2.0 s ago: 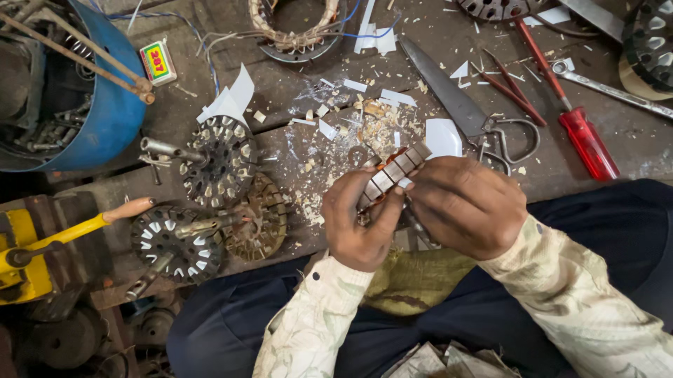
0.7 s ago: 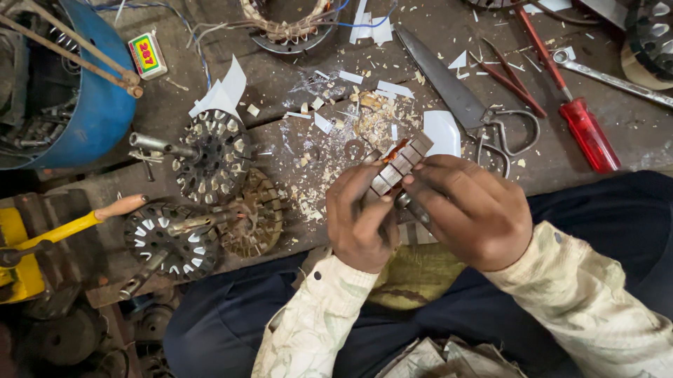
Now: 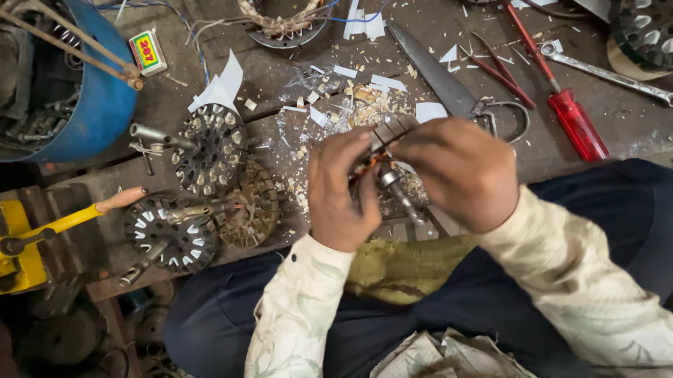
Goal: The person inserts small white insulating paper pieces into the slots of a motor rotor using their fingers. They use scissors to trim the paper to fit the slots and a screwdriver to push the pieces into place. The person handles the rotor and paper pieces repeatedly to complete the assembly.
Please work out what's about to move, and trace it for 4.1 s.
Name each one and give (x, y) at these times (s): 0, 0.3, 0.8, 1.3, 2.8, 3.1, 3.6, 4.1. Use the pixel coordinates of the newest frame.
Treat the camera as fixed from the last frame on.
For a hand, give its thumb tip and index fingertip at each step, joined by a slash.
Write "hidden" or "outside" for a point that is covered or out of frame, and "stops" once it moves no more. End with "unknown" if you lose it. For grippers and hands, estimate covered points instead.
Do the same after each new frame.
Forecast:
slotted motor rotor with orange copper windings: (379, 149) (365, 138) (366, 148) (370, 155) (372, 187) (384, 207) (387, 211) (379, 207)
left hand: (366, 163)/(364, 134) (341, 143)/(327, 105) (372, 164)/(347, 131) (378, 166)/(350, 138) (383, 201)/(354, 165) (398, 228)/(377, 197) (397, 226)/(378, 202) (387, 221)/(372, 196)
right hand: (420, 157)/(402, 145) (421, 120)/(422, 89) (391, 158)/(389, 113) (390, 164)/(392, 126) (389, 195)/(399, 156) (402, 209)/(395, 172) (405, 216)/(400, 179) (397, 207)/(388, 168)

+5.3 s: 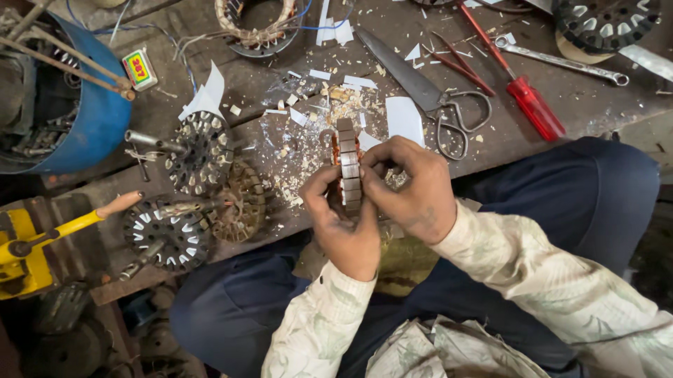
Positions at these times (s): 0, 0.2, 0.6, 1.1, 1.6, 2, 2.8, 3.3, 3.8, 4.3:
slotted motor rotor with orange copper windings: (348, 166) (343, 168) (345, 166) (340, 152) (336, 151) (335, 165) (330, 138) stops
large steel scissors: (429, 97) (429, 97) (429, 97) (430, 92) (456, 80) (483, 101) (495, 195) (442, 223) (449, 203) (447, 212)
left hand: (370, 191)/(335, 170) (370, 196)/(334, 179) (366, 196)/(333, 173) (342, 177)/(320, 141) (379, 164)/(322, 134) (353, 189)/(305, 110) (333, 144)/(312, 114) stops
right hand: (367, 175)/(370, 162) (369, 183)/(366, 168) (363, 175)/(366, 160) (423, 116)/(444, 91) (451, 102)/(467, 47) (489, 125)/(524, 33) (463, 194)/(467, 145) (406, 212)/(396, 188) (418, 204)/(401, 184) (412, 210)/(399, 189)

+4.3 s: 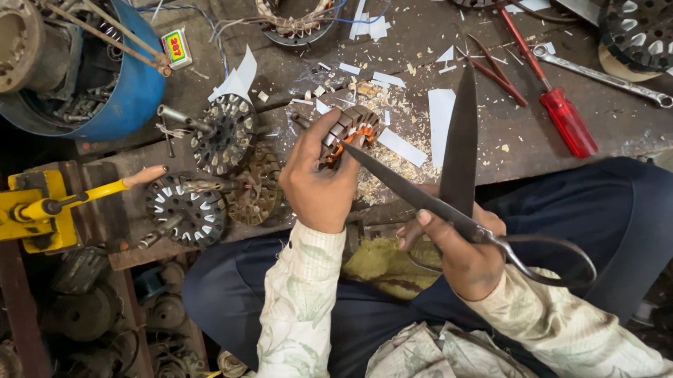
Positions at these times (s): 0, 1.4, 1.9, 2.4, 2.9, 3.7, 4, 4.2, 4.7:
slotted motor rotor with orange copper windings: (348, 134) (354, 135) (350, 145) (356, 151) (350, 158) (346, 156) (342, 167) (349, 154) (363, 150)
large steel scissors: (461, 220) (453, 228) (509, 62) (478, 67) stops
left hand: (357, 138)/(334, 111) (361, 150)/(341, 115) (318, 123)/(317, 131) (335, 128)/(335, 137) (342, 137)/(335, 142) (339, 133)/(337, 137) (324, 107)/(324, 114) (322, 110)/(328, 112) (348, 119)/(338, 117)
right hand: (426, 215)/(415, 193) (419, 213)/(414, 185) (507, 68)/(506, 58) (465, 89)/(506, 47) (377, 157)/(360, 129) (368, 161)/(355, 132) (376, 168)/(356, 144) (371, 160)/(363, 127) (385, 119)/(391, 105)

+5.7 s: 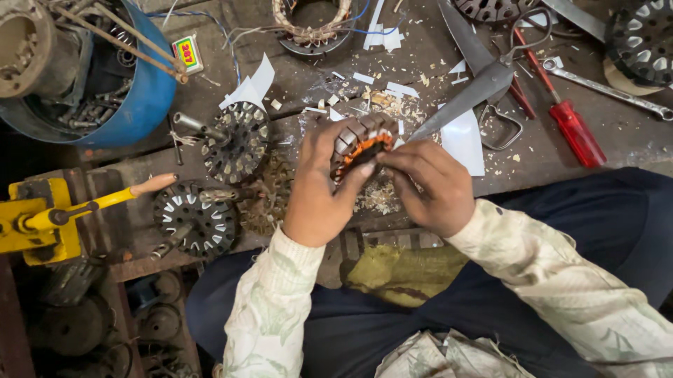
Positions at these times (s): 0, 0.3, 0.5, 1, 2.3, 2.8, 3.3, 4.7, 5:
slotted motor rotor with orange copper windings: (364, 145) (361, 142) (363, 144) (364, 147) (378, 153) (380, 155) (382, 157) (370, 149) (369, 154)
small white insulating paper piece: hidden hidden hidden hidden (387, 161) (389, 167) (391, 164) (373, 158) (373, 161)
left hand: (363, 167)/(346, 126) (356, 165)/(349, 118) (355, 164)/(351, 115) (359, 161)/(348, 141) (372, 174)/(375, 166) (376, 172)/(376, 168) (384, 174)/(379, 173) (372, 165)/(339, 161) (372, 165)/(342, 165)
right hand: (396, 170)/(386, 151) (387, 160)/(375, 140) (389, 162)/(379, 143) (392, 168)/(381, 146) (399, 177)/(397, 163) (400, 179)/(401, 168) (408, 179)/(402, 166) (388, 164)/(388, 125) (385, 169)/(387, 130)

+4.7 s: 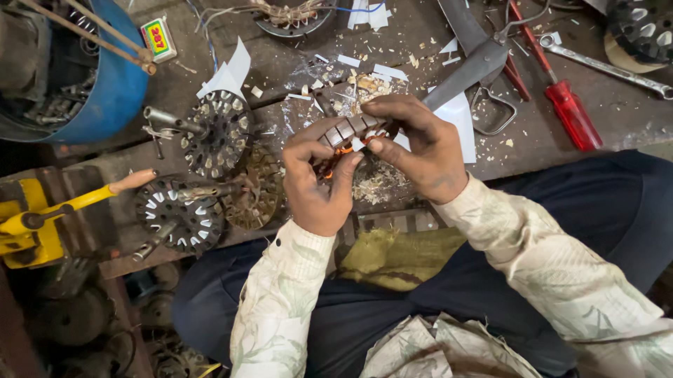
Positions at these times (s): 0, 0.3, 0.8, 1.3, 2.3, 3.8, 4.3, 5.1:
slotted motor rotor with orange copper windings: (354, 135) (354, 140) (355, 141) (359, 140) (365, 202) (344, 145) (342, 146) (363, 144)
left hand: (357, 152)/(322, 149) (357, 152)/(325, 154) (355, 154)/(323, 159) (354, 155)/(323, 162) (372, 210)/(353, 193) (353, 163)/(341, 126) (355, 166)/(340, 127) (358, 164)/(352, 111)
right hand: (373, 151)/(373, 109) (371, 156)/(373, 115) (369, 156)/(374, 119) (370, 154)/(379, 121) (385, 199)/(397, 185) (391, 161)/(361, 150) (384, 157)/(363, 142) (378, 161)/(376, 151)

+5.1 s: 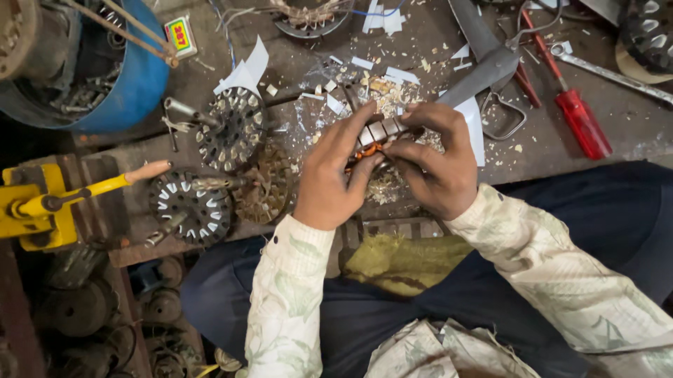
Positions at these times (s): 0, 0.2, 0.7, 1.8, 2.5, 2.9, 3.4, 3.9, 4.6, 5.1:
slotted motor rotor with orange copper windings: (381, 136) (382, 135) (390, 131) (399, 117) (396, 117) (407, 122) (410, 118) (414, 130) (421, 123) (423, 122)
large steel scissors: (497, 65) (497, 65) (497, 65) (655, 29) (607, 54) (588, 68) (591, 67) (575, 52) (574, 69) (552, 165)
left hand: (373, 157)/(372, 102) (374, 158)/(373, 101) (384, 148)/(372, 115) (394, 132)/(386, 91) (396, 130)/(389, 79) (404, 137)/(409, 86) (402, 135)/(412, 85) (409, 144)/(427, 100) (407, 143)/(429, 97) (415, 141)/(428, 96)
right hand: (394, 156)/(393, 144) (409, 155)/(399, 141) (496, 92)/(479, 59) outside (561, 66)/(575, 42) (535, 76)/(539, 69) (560, 76)/(590, 66) (546, 68)/(571, 32) (537, 93)/(559, 73) (595, 166)/(528, 141)

